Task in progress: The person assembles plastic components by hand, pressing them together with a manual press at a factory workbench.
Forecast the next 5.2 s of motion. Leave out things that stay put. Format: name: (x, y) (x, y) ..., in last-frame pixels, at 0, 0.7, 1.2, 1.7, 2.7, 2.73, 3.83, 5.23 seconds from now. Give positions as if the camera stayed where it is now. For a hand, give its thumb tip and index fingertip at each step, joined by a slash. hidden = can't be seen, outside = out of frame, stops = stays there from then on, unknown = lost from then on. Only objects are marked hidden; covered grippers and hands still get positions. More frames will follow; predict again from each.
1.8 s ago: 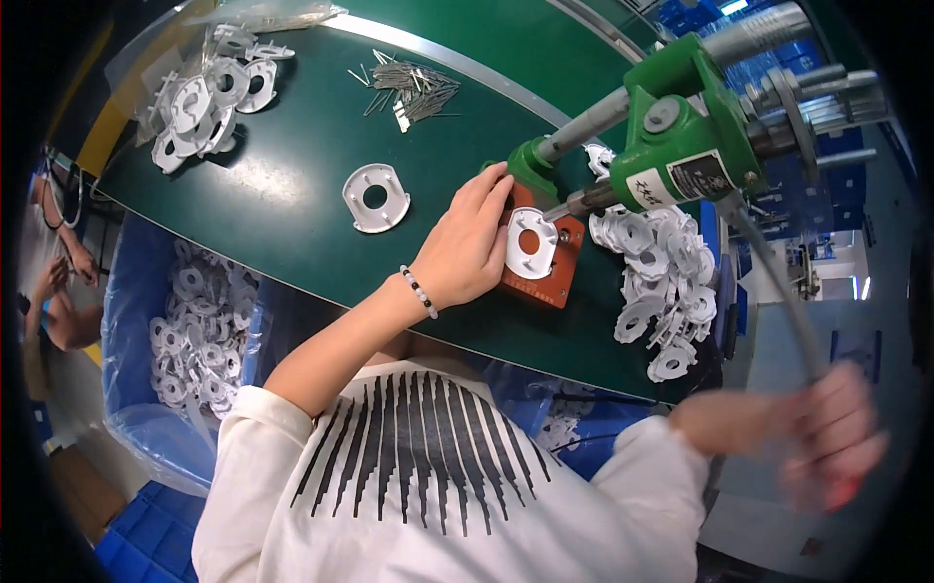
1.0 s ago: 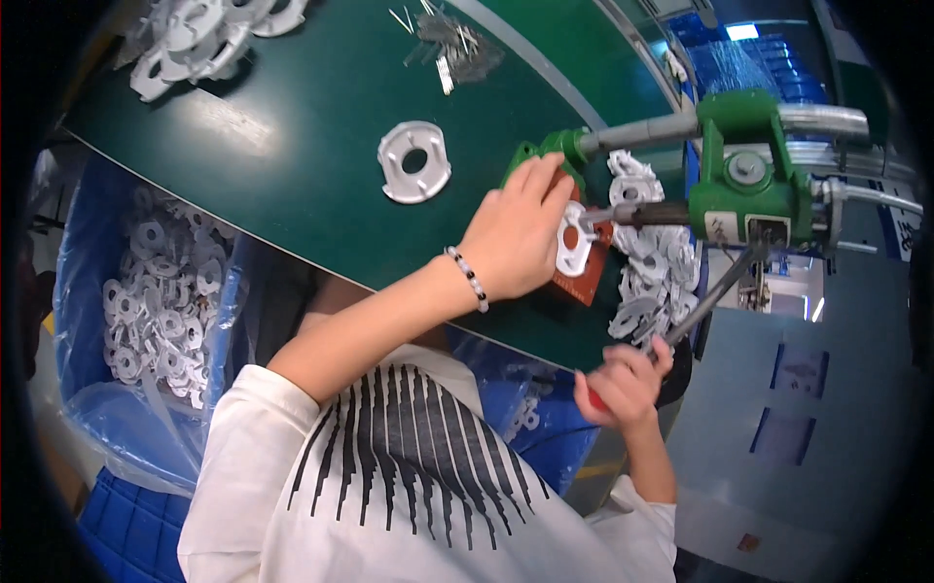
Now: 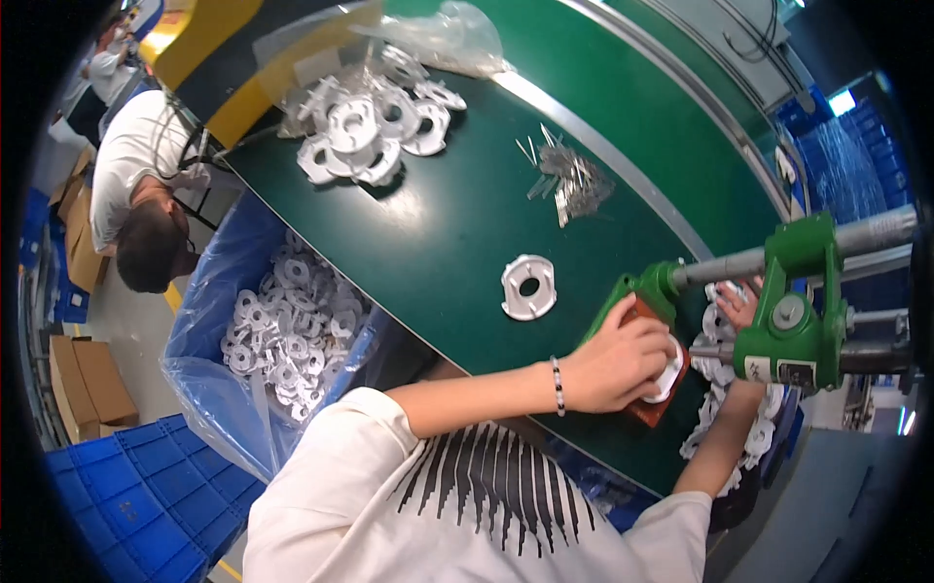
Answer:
press lever with red knob: hidden hidden (743, 289) (743, 289) (781, 290) (797, 284) (822, 501) hidden
white plastic ring plate: (664, 370) (487, 197) (469, 192) stops
white plastic ring plate: (528, 287) (528, 287) (562, 355) (645, 374) (633, 363) (635, 365) (639, 360) (458, 230)
left hand: (653, 391)/(652, 374) (491, 237)/(489, 210) (539, 361)/(565, 318) (610, 392)/(640, 356) (606, 381)/(624, 370) (606, 383)/(624, 372) (610, 396)/(627, 370) (459, 255)/(475, 213)
right hand: (775, 301)/(756, 273) (516, 314)/(541, 273) (502, 362)/(625, 379) (613, 372)/(674, 356) (837, 245)/(819, 230) (857, 234)/(837, 219) unknown

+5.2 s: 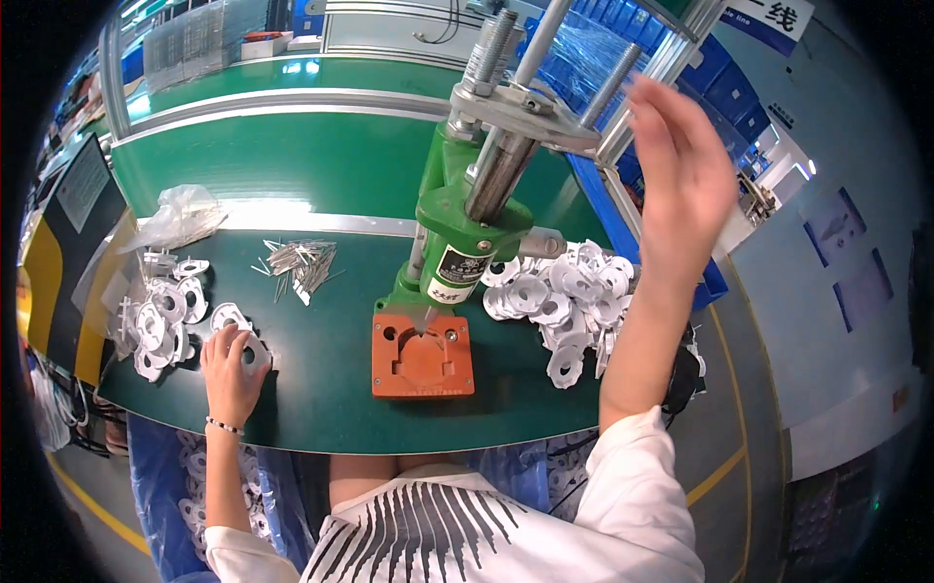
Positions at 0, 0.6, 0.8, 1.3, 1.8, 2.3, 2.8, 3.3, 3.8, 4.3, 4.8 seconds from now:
white plastic ring plate: hidden hidden hidden hidden hidden hidden hidden hidden (176, 474) (171, 427) (297, 317)
left hand: (260, 370)/(244, 334) (266, 365)/(246, 336) (250, 391)/(220, 372) (232, 525)/(221, 537) (205, 466)/(199, 476) (218, 464)/(214, 460) (242, 473)/(243, 468) (248, 476)/(248, 478) (180, 487)/(185, 492) (175, 450)/(188, 443) (280, 333)/(282, 332)
right hand: (633, 110)/(641, 91) (592, 88)/(573, 83) (656, 278)/(704, 204) (286, 419)/(243, 394) (292, 417)/(252, 395) (284, 419)/(258, 396) (283, 419)/(258, 397) (272, 420)/(250, 398) (269, 429)/(245, 406) (202, 439)/(207, 372) (340, 318)/(335, 305)

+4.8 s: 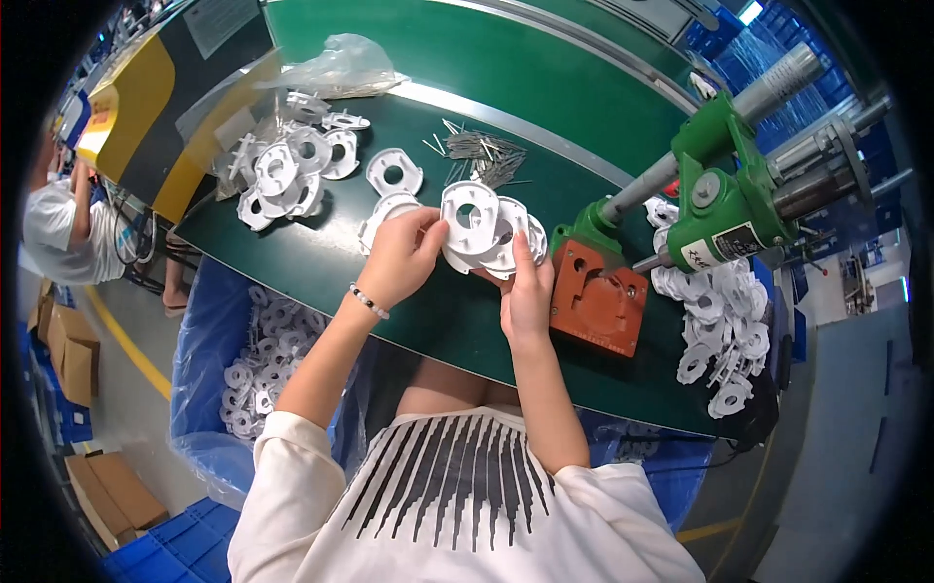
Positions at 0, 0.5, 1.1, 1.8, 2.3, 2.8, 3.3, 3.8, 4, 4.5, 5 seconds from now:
white plastic ring plate: (468, 216) (437, 203) (456, 230) (490, 312) (471, 338) (466, 342) (386, 395) (338, 406) (339, 327) (422, 428) (462, 428)
white plastic ring plate: hidden (480, 236) (460, 239) stops
left hand: (443, 226)/(442, 226) (415, 196)/(412, 196) (415, 243)/(416, 234) (466, 354)/(451, 323) (438, 343)/(423, 345) (447, 366)/(434, 361) (371, 432)/(367, 425) (369, 540)/(353, 531) outside (406, 462)/(382, 436) (451, 447)/(453, 442)
right hand: (521, 233)/(513, 216) (492, 243)/(520, 218) (433, 340)/(523, 287) (558, 329)/(481, 305) (495, 340)/(506, 293) (509, 350)/(489, 306) (381, 350)/(373, 341) (309, 393)/(302, 392) (321, 310)/(320, 306) (410, 410)/(403, 402) (469, 429)/(465, 412)

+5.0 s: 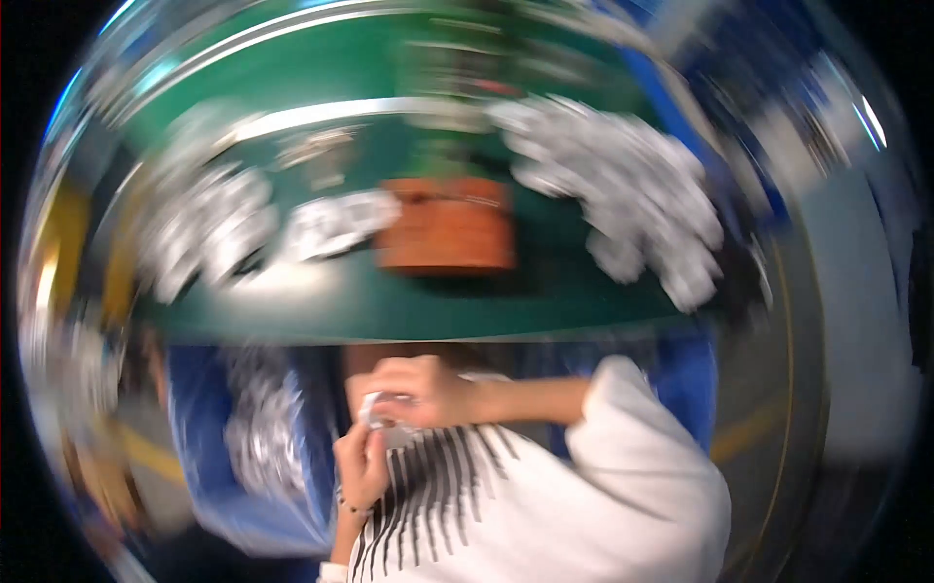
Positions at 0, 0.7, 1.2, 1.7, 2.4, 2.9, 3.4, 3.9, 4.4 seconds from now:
white plastic ring plate: (379, 410) (529, 377) (444, 342) (407, 416) (420, 419) (434, 396) (481, 319) (485, 315) (421, 327)
left hand: (379, 432)/(384, 426) (548, 472)/(564, 463) (665, 572)/(673, 548) (364, 486)/(352, 458) (313, 465)/(305, 463) (426, 400)/(428, 384) (465, 330)/(453, 312) (459, 331)/(463, 295) (405, 340)/(403, 306)
right hand: (381, 409)/(370, 393) (527, 369)/(522, 348) (428, 322)/(420, 312) (394, 403)/(387, 396) (411, 413)/(405, 401) (430, 400)/(429, 381) (487, 335)/(484, 298) (490, 334)/(498, 289) (425, 334)/(435, 306)

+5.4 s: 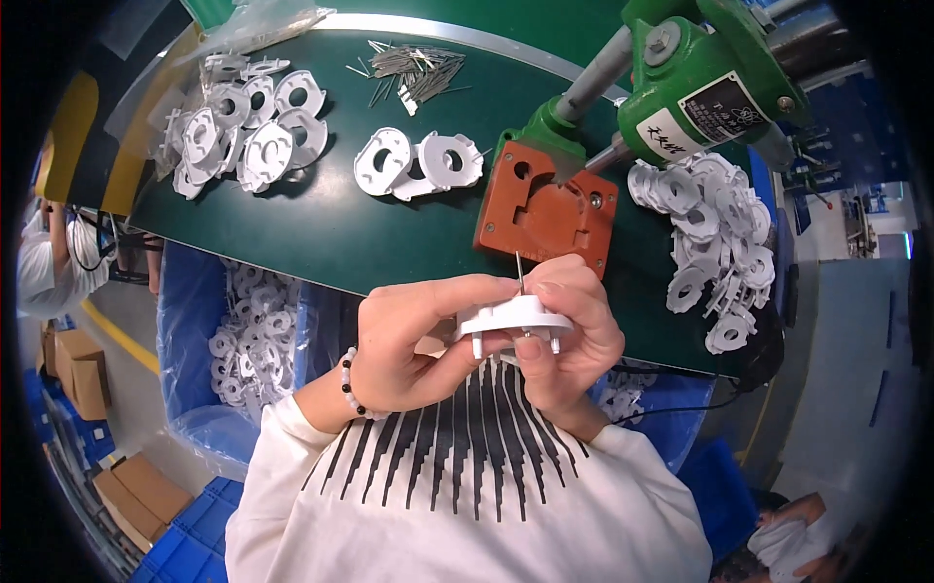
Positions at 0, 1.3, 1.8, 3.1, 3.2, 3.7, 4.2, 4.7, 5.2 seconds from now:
white plastic ring plate: (512, 319) (255, 258) (252, 291) (258, 282) (259, 285) (259, 281) (260, 287) (258, 297) (248, 302)
white plastic ring plate: (382, 160) (330, 185) (278, 291) (297, 267) (297, 271) (297, 270) (298, 278) (297, 286) (285, 291)
white plastic ring plate: (451, 160) (451, 160) (451, 160) (459, 159) (411, 168) (408, 169) (394, 189) (380, 206) (376, 210)
white plastic ring plate: (417, 178) (417, 178) (417, 178) (417, 174) (402, 176) (343, 197) (334, 229) (333, 243) (331, 245)
left hand: (487, 329)/(506, 282) (259, 273)/(229, 269) (267, 312)/(223, 281) (283, 293)/(226, 280) (285, 292)/(228, 279) (280, 288)/(234, 271) (282, 294)/(233, 276) (283, 306)/(230, 287) (272, 309)/(220, 290)
right hand: (511, 334)/(533, 287) (334, 165)/(336, 141) (279, 278)/(260, 237) (400, 194)/(416, 153) (392, 186)/(402, 148) (462, 144)/(394, 125) (445, 166)/(368, 142) (425, 188)/(348, 167) (422, 188)/(345, 177)

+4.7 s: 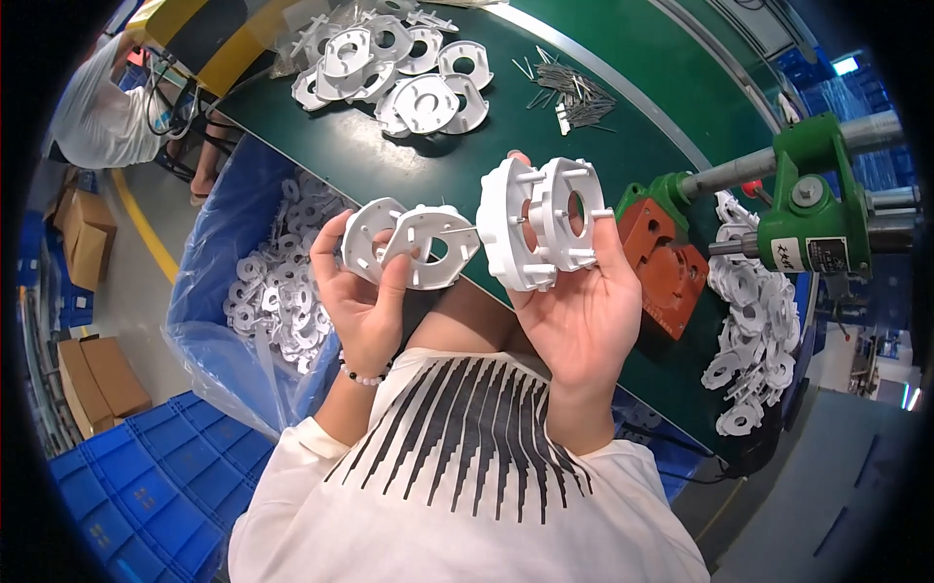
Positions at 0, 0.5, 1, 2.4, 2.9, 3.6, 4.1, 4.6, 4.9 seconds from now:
white plastic ring plate: (376, 239) (364, 240) (455, 133) (332, 207) (416, 180) (382, 198) (390, 243) (507, 151) (533, 153)
white plastic ring plate: (432, 246) (418, 246) (468, 170) (391, 218) (470, 204) (445, 246) (462, 278) (530, 183) (548, 179)
white plastic ring plate: (571, 213) (560, 214) (501, 225) (390, 313) (513, 285) (616, 311) (620, 315) (691, 290) (706, 299)
white plastic ring plate: (514, 224) (507, 225) (488, 279) (515, 282) (484, 252) (552, 347) (551, 353) (640, 291) (659, 276)
left hand: (403, 260)/(347, 216) (393, 258)/(334, 214) (460, 147)/(472, 94) (382, 280)/(309, 131) (452, 228)/(404, 115) (425, 256)/(371, 123) (426, 318)/(345, 187) (515, 164)/(494, 116) (523, 130)/(513, 94)
right hand: (613, 216)/(566, 167) (605, 214)/(559, 173) (552, 170)/(495, 184) (627, 318)/(524, 276) (513, 271)/(518, 267) (650, 297)/(603, 313) (659, 318)/(615, 284) (702, 314)/(686, 286) (708, 322)/(700, 289)

